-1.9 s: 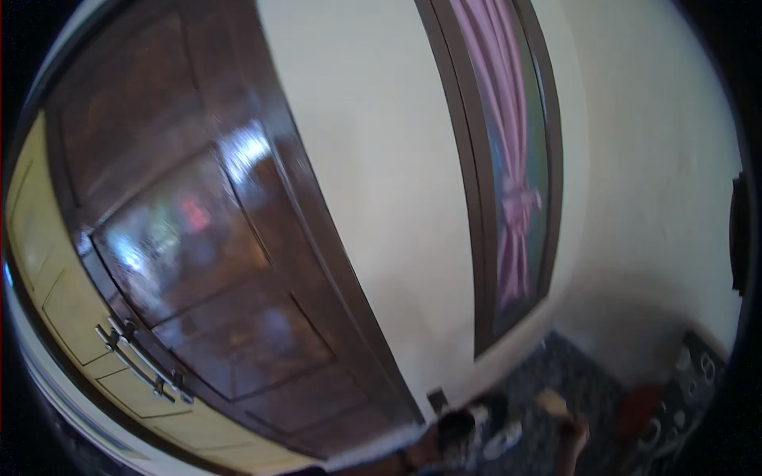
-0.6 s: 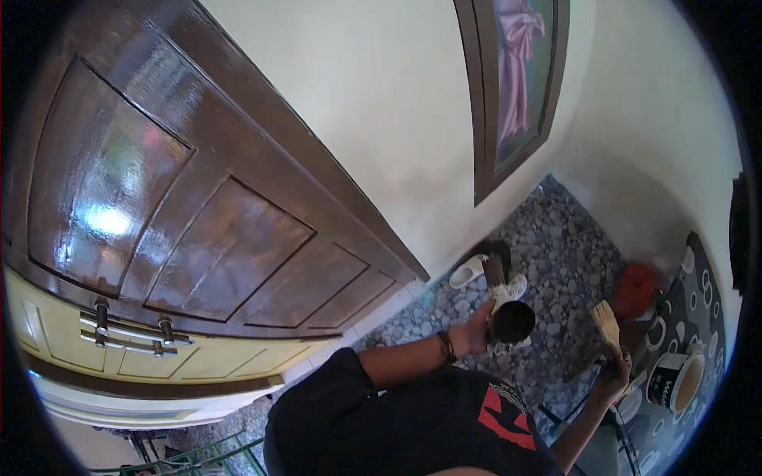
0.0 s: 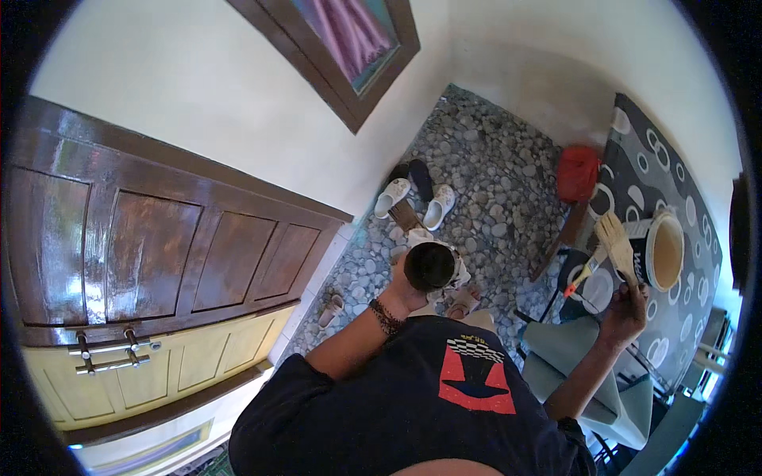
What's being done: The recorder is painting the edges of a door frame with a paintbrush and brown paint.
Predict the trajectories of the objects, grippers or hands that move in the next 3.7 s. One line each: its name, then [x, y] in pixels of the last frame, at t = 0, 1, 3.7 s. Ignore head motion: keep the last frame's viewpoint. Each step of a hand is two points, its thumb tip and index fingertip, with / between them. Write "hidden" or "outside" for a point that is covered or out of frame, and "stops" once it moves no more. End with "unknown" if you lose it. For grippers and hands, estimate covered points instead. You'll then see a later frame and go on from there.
cream-coated wooden paintbrush: [620, 252] [599, 247] [435, 62]
small can of brown paint wrapped in a rag: [431, 264] [434, 283] hidden
orange-handled paintbrush with brown bristles: [408, 221] [421, 236] hidden
left hand: [425, 251]/[445, 248] [450, 283]/[459, 268] unknown
right hand: [637, 292]/[638, 280] [618, 279]/[619, 272] [437, 64]/[438, 62]

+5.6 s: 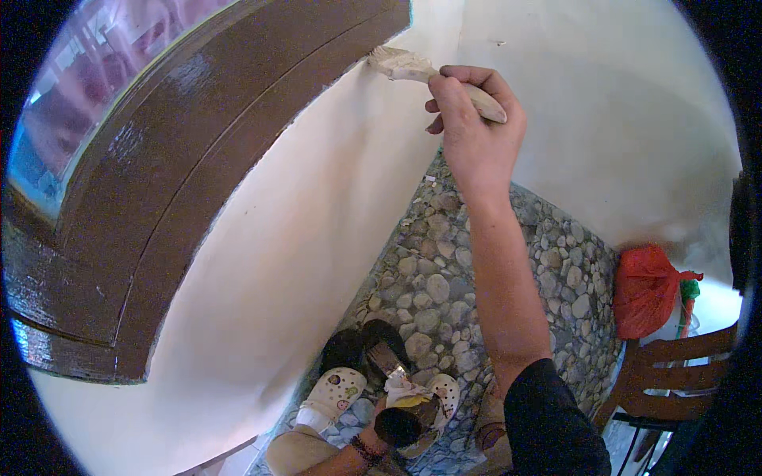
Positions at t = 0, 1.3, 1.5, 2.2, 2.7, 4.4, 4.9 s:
cream-coated wooden paintbrush: [426, 75] [371, 123] [357, 128] [303, 179] [273, 217] [202, 365] [174, 410]
small can of brown paint wrapped in a rag: hidden [407, 430] [409, 429] [417, 425] [427, 423] hidden hidden
right hand: [441, 78]/[442, 78] [390, 130]/[400, 127] [369, 142]/[385, 139] [317, 191]/[328, 186] [289, 237]/[301, 231] [226, 392]/[225, 388] [202, 437]/[188, 432]

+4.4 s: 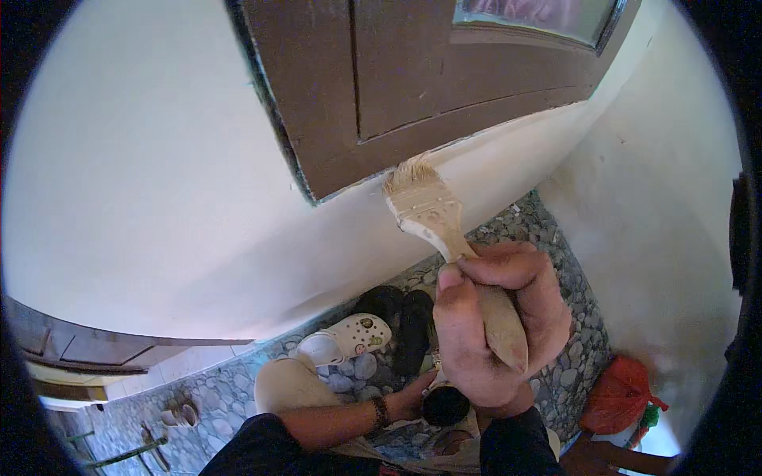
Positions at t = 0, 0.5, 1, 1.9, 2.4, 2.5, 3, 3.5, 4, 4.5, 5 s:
cream-coated wooden paintbrush: [449, 240] [393, 273] [533, 285] hidden hidden hidden hidden hidden hidden hidden hidden
small can of brown paint wrapped in a rag: hidden hidden [449, 391] outside hidden hidden hidden hidden hidden hidden hidden
orange-handled paintbrush with brown bristles: hidden hidden [445, 341] outside hidden hidden hidden hidden hidden hidden hidden
right hand: [459, 275]/[477, 269] [401, 317]/[422, 303] [557, 330]/[575, 311] unknown

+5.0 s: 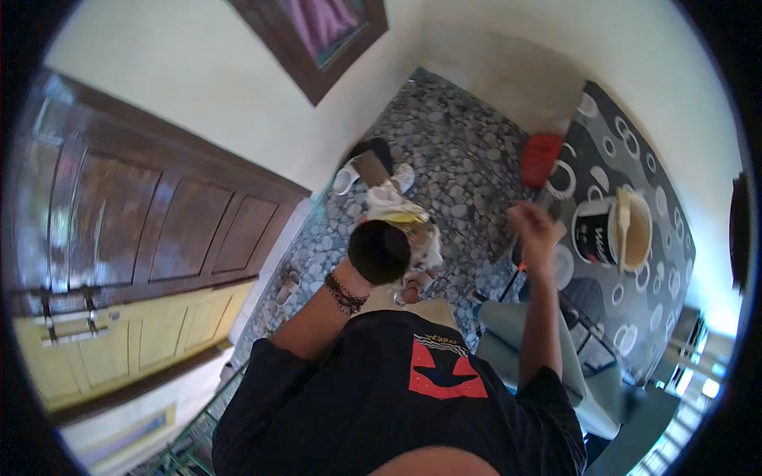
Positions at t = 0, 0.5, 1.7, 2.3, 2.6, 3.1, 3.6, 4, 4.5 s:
small can of brown paint wrapped in a rag: [383, 246] [344, 314] [180, 391] [171, 403] [178, 396] [164, 391] [130, 388] [129, 404] [134, 400]
orange-handled paintbrush with brown bristles: [375, 176] [310, 271] [171, 360] [181, 381] [182, 385] [170, 391] [134, 388] [132, 404] [137, 401]
left hand: [381, 212]/[410, 210] [312, 303]/[335, 299] [177, 393]/[175, 382] [166, 406]/[168, 393] [170, 411]/[174, 393] [182, 429]/[186, 418] [236, 423]/[234, 428] [259, 406]/[261, 405] [254, 411]/[253, 409]
right hand: [514, 211]/[515, 206] [345, 279]/[341, 283] [169, 360]/[169, 358] [199, 402]/[174, 377] [195, 405]/[178, 380] [179, 406]/[162, 385] [148, 401]/[131, 387] [143, 415]/[128, 400] [148, 411]/[135, 400]

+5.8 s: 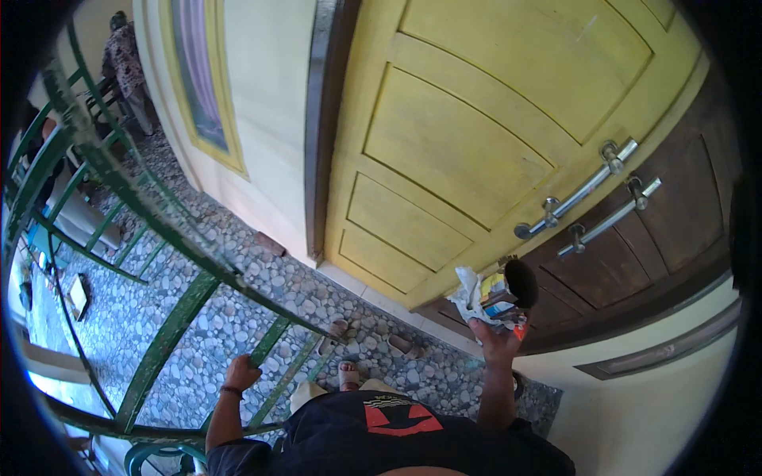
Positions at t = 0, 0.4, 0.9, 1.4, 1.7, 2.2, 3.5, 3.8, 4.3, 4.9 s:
small can of brown paint wrapped in a rag: [506, 289] [511, 287] [401, 268] [372, 253] [360, 226] [355, 217] hidden hidden hidden hidden
orange-handled paintbrush with brown bristles: [520, 327] [527, 319] [441, 265] [403, 256] [448, 238] [673, 81] hidden hidden hidden hidden
left hand: [258, 371]/[251, 366] [248, 369]/[238, 366] [358, 270]/[372, 280] [359, 244]/[387, 251] [359, 231]/[383, 232] [354, 222]/[373, 220] [355, 174]/[362, 170] [357, 171]/[358, 172] [354, 156]/[360, 163] [312, 180]/[332, 174]
right hand: [473, 322]/[513, 291] [479, 323]/[517, 290] [408, 297]/[437, 260] [373, 282]/[394, 253] [425, 262]/[436, 235] [661, 112]/[677, 103] unknown

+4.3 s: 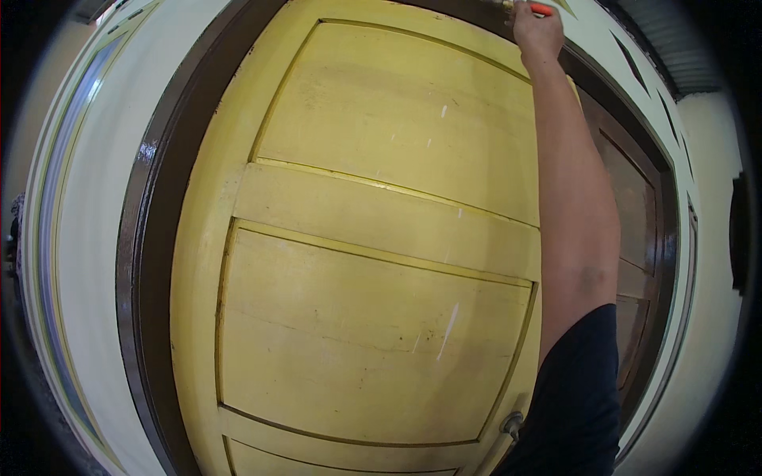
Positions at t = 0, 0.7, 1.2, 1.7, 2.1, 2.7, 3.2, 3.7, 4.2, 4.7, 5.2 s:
orange-handled paintbrush with brown bristles: [519, 7] [501, 18] [518, 7] [528, 465] outside hidden hidden hidden hidden hidden hidden
right hand: [518, 1]/[527, 10] [500, 10]/[513, 18] [518, 2]/[524, 10] unknown

